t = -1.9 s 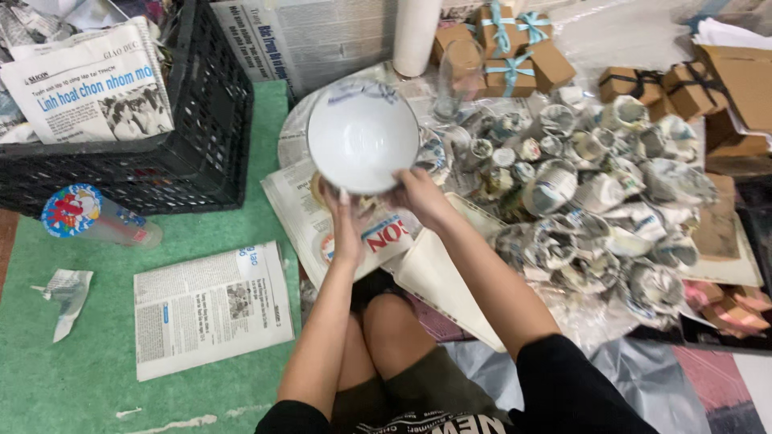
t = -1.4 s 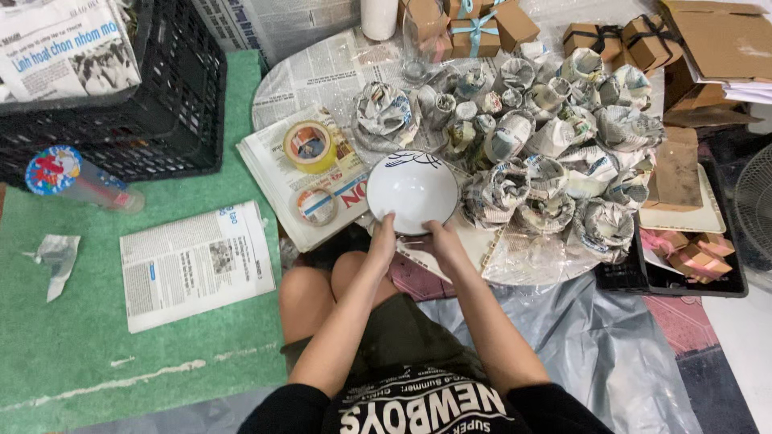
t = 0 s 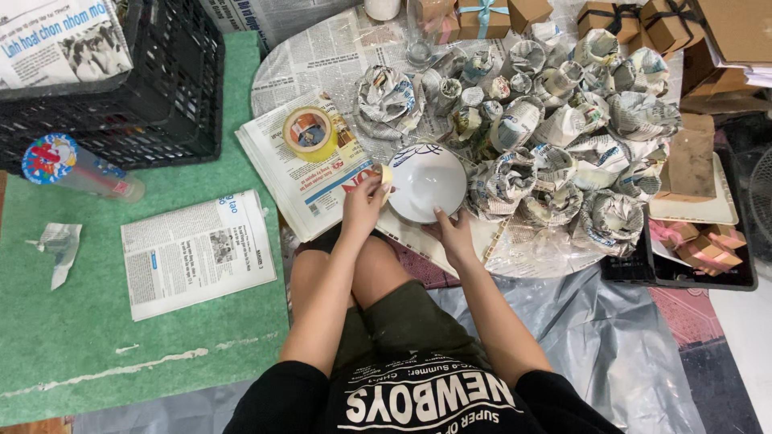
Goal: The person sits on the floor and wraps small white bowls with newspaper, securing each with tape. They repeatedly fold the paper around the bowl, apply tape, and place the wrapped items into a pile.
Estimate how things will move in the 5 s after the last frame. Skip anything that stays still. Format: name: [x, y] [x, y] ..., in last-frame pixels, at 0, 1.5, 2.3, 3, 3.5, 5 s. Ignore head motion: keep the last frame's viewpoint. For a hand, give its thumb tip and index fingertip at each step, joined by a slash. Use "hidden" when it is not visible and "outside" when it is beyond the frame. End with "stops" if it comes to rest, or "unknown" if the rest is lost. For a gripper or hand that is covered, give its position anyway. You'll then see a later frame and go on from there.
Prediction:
thin clear tape roll: [382, 184] [516, 244] [514, 250] stops
newspaper sheet with blue headlines: [198, 254] [198, 254] [198, 254] [248, 202] [278, 238] [324, 201]
left hand: [386, 185]/[384, 178] [318, 164]/[310, 144] [295, 158]/[263, 138] [212, 178]/[208, 172] [302, 197]/[285, 195] [177, 164]/[161, 166]
right hand: [439, 208]/[446, 202] [509, 246]/[525, 238] [358, 207]/[351, 190] [328, 215]/[328, 186] [321, 234]/[321, 205] [464, 138]/[462, 139]

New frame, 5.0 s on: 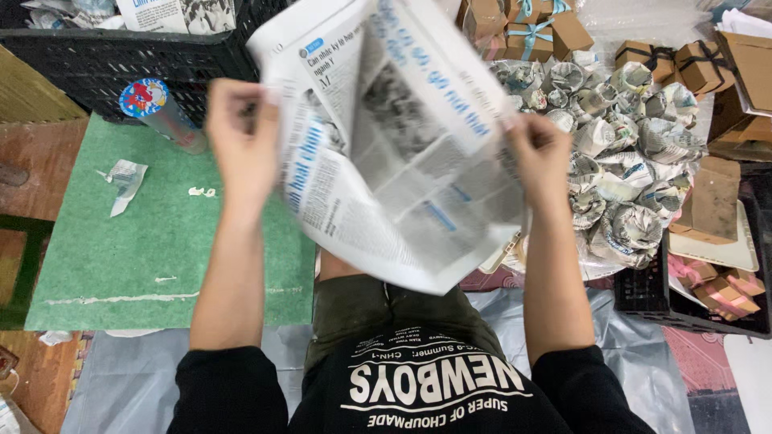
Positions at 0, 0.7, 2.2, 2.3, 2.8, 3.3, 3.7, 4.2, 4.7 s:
newspaper sheet with blue headlines: [386, 151] [382, 157] [417, 173] [421, 173] [398, 150] [392, 137] [362, 143] [399, 127] [341, 155]
left hand: [274, 98]/[261, 98] [323, 150]/[268, 89] [323, 144]/[337, 141] [312, 113]/[314, 107] [257, 37]/[253, 49] [244, 38]/[238, 52] [215, 21]/[232, 21] [184, 4]/[188, 7] outside
right hand: [510, 125]/[506, 128] [493, 144]/[488, 136] [555, 160]/[568, 152] [557, 162]/[567, 156] [557, 207]/[553, 163] [513, 271]/[511, 179] [458, 224]/[455, 195] [593, 33]/[582, 27] outside

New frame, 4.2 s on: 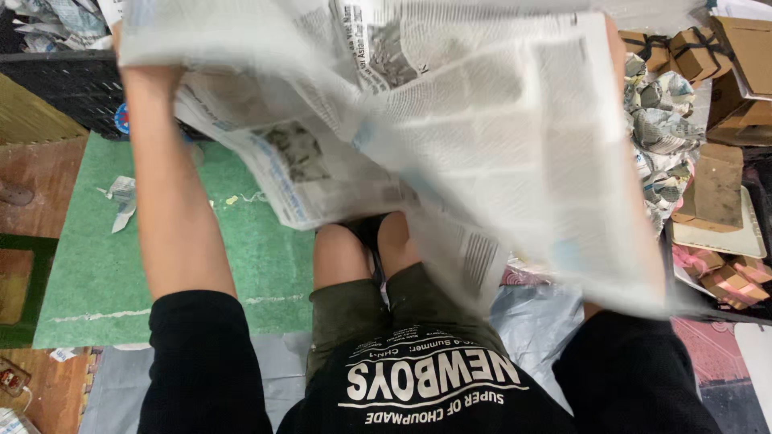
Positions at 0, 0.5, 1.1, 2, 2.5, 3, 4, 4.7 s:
white bowl with blue pattern: hidden hidden [449, 150] [449, 150] [449, 150] [450, 161] [452, 175] [441, 183]
newspaper sheet with blue headlines: [386, 133] [332, 159] [328, 121] [346, 135] [330, 111] [342, 154] [312, 165] [359, 196]
left hand: [165, 16]/[171, 19] outside [364, 123]/[368, 73] [345, 102]/[340, 100] outside/[271, 6] outside [366, 177]/[368, 186] [453, 239]/[468, 215]
right hand: [581, 29]/[570, 22] outside [420, 58]/[426, 40] [427, 91]/[443, 42] [389, 177]/[363, 146] [457, 140]/[441, 145] [451, 224]/[447, 207] [528, 238]/[527, 223]

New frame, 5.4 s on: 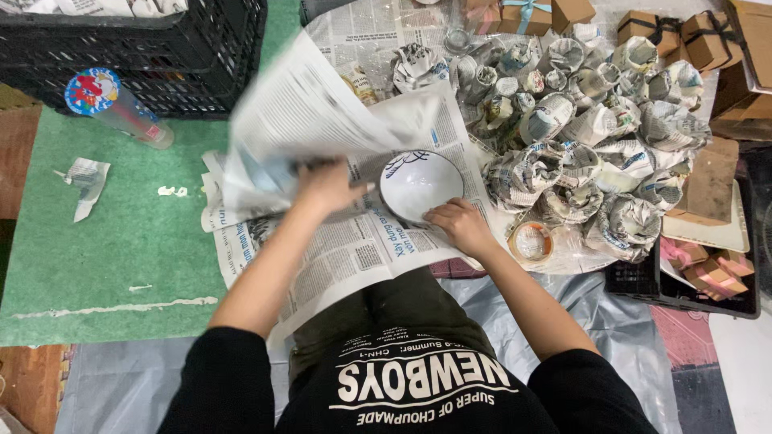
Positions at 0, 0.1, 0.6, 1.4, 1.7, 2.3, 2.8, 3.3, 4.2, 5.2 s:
white bowl with blue pattern: [421, 187] [421, 186] [420, 186] [417, 189] [414, 191] [425, 193] [430, 194] [427, 187] [435, 193] [437, 186]
newspaper sheet with blue headlines: [344, 199] [344, 190] [339, 182] [339, 182] [349, 189] [362, 192] stops
left hand: [371, 189]/[345, 152] [361, 167]/[334, 101] [393, 161]/[374, 148] [392, 171]/[388, 168] [391, 169]/[388, 165] [399, 170]/[397, 167] [403, 175]/[404, 170] [398, 179]/[393, 164] [402, 188]/[402, 183] [399, 180]/[400, 184]
right hand: [436, 227]/[428, 219] [439, 224]/[427, 216] [437, 229]/[427, 214] [475, 245]/[502, 234] [475, 249]/[508, 234] [515, 232]/[513, 222] [491, 197]/[495, 186] [443, 222]/[434, 211] [451, 244]/[443, 215] [479, 199]/[478, 186]

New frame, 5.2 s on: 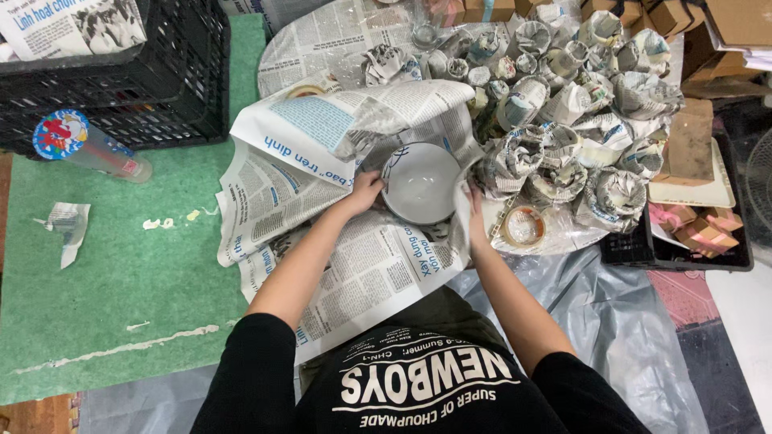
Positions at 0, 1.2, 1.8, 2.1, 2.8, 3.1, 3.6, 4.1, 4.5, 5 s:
white bowl with blue pattern: [422, 183] [417, 177] [420, 174] [416, 173] [408, 169] [412, 171] [425, 184] [425, 182] stops
newspaper sheet with blue headlines: [350, 193] [350, 181] [351, 171] [349, 151] [324, 135] [334, 130] [335, 134] [344, 133] [343, 126] [354, 120]
left hand: [384, 182]/[386, 185] [413, 206]/[406, 202] [405, 177]/[390, 171] [356, 146]/[353, 120] [411, 205]/[384, 161] [399, 204]/[390, 182] [370, 204]/[356, 200] [374, 185]/[366, 174] [405, 196]/[394, 182] [409, 198]/[398, 189]
right hand: [465, 191]/[463, 178] [437, 197]/[432, 190] [405, 229]/[412, 212] [419, 221]/[413, 214] [409, 169]/[396, 165] [407, 199]/[412, 192] [426, 237]/[417, 223] [428, 235]/[422, 223] [420, 233]/[414, 224] [425, 192]/[449, 160]

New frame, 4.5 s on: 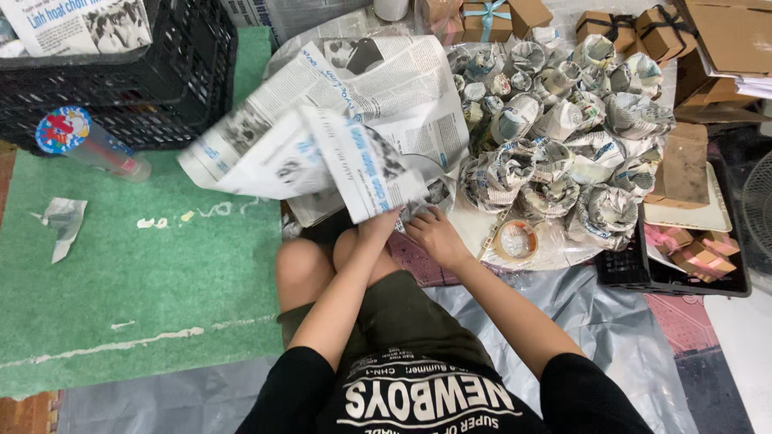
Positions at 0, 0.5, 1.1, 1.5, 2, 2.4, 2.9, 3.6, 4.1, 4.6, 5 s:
white bowl with blue pattern: [422, 183] [421, 183] [421, 193] [421, 195] [414, 193] [411, 199] [415, 202] [415, 202] [420, 203] [415, 202] [412, 196]
newspaper sheet with blue headlines: [344, 133] [355, 126] [357, 127] [356, 126] [360, 133] [355, 136] [366, 127] [372, 123] [382, 124] [385, 124] [389, 118]
left hand: [402, 202]/[392, 189] [406, 204]/[395, 196] [415, 208]/[393, 180] [408, 205]/[396, 184] [385, 203]/[377, 193] [385, 194]/[383, 185] [418, 203]/[423, 180] [418, 197]/[421, 185] [421, 218]/[409, 188] [420, 215]/[413, 176] [429, 191]/[401, 167]
right hand: [416, 237]/[409, 228] [421, 197]/[445, 166] [430, 202]/[424, 196] [428, 204]/[421, 192] [453, 187]/[450, 179] [437, 185]/[433, 169] [425, 211]/[427, 188] [455, 169]/[451, 163] [450, 170]/[457, 153] [417, 193]/[438, 163] [417, 194]/[441, 164]

